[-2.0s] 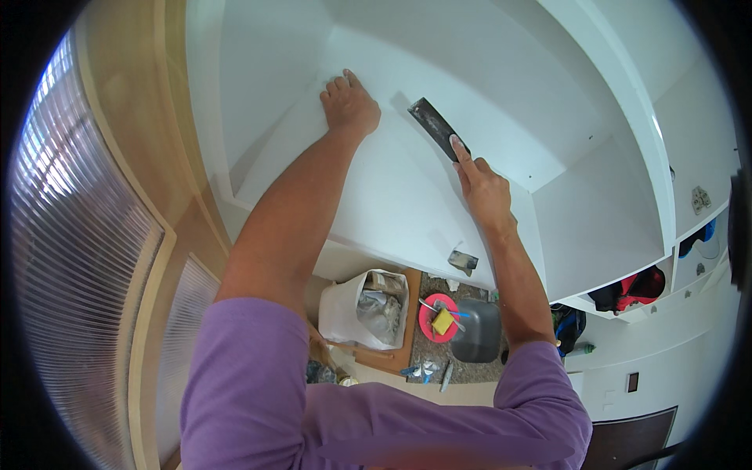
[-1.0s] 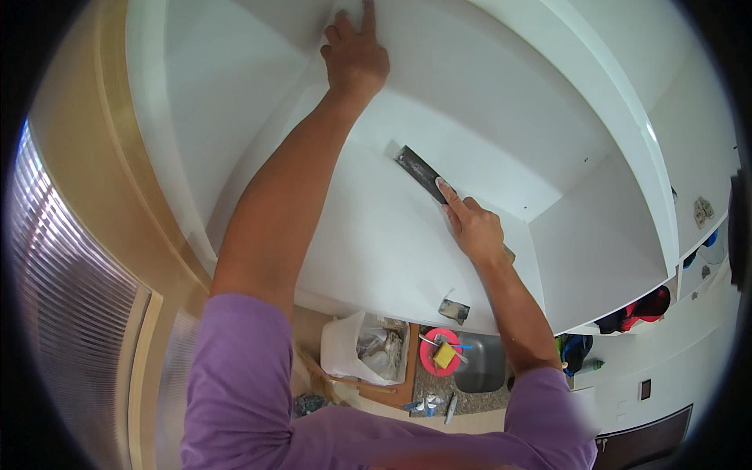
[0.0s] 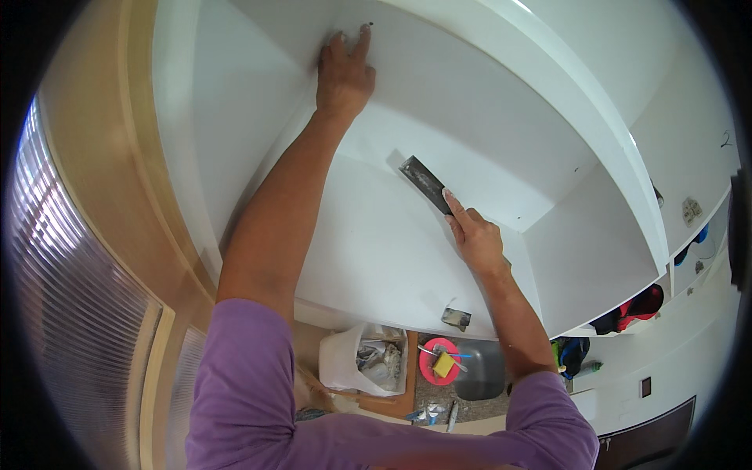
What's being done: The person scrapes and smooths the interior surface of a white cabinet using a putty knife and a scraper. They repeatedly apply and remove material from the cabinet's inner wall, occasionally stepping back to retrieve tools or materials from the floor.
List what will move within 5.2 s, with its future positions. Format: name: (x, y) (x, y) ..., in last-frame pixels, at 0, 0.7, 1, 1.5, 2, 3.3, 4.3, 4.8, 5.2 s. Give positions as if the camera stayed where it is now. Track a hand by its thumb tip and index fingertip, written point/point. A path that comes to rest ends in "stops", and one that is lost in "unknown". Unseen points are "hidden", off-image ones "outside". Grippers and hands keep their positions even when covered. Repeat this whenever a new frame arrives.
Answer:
long dark putty knife with wooden handle: (444, 201) (444, 204) (445, 203) (449, 203) (473, 217) (464, 429) (424, 402) (427, 387) (424, 390)
left hand: (364, 64)/(367, 29) (373, 56)/(376, 28) (373, 60)/(377, 35) (358, 66)/(364, 40) (354, 234)/(353, 203) (325, 196)/(323, 171) (323, 200)/(315, 175) (326, 201)/(316, 178) (307, 206)/(305, 184)
right hand: (450, 219)/(447, 192) (451, 221)/(447, 194) (452, 221)/(449, 193) (450, 220)/(450, 192) (466, 226)/(470, 199) (452, 429)/(468, 421) (416, 398)/(425, 405) (420, 382)/(432, 390) (409, 391)/(425, 385)

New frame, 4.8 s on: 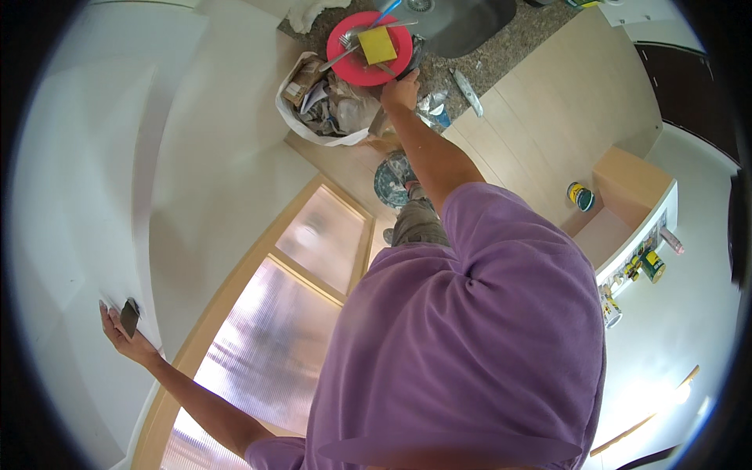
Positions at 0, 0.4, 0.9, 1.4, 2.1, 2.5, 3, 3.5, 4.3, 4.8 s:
long dark putty knife with wooden handle: (401, 82) (396, 93) (390, 107) stops
left hand: (110, 313)/(102, 304) (119, 313)/(109, 304) (117, 304)/(104, 300) (117, 290)/(106, 289) (106, 306)/(96, 298) (102, 311)/(97, 299) (100, 306)/(91, 295) (99, 293)/(88, 284) (92, 282)/(84, 277) (268, 211)/(253, 201)
right hand: (392, 79)/(420, 69) (382, 111)/(393, 84) (348, 209)/(336, 192) (166, 313)/(133, 321) (425, 131)/(427, 123) (455, 97)/(465, 94) (466, 204)/(470, 207) (510, 180)/(477, 172) (439, 273)/(440, 272) (557, 252)/(561, 241)

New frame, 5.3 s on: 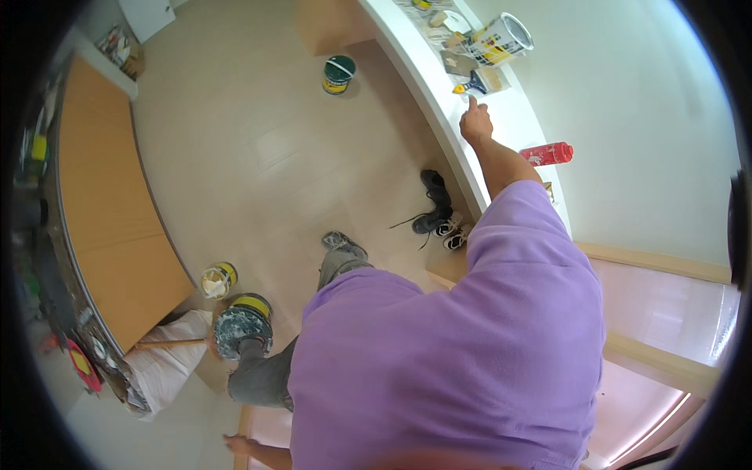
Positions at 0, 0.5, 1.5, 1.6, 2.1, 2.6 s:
paintbrush with yellow and navy handle: (477, 82) (467, 71) hidden hidden hidden hidden
left hand: (225, 431)/(230, 437) (242, 424)/(235, 432) unknown
right hand: (466, 112)/(469, 96) (471, 83)/(468, 75) unknown

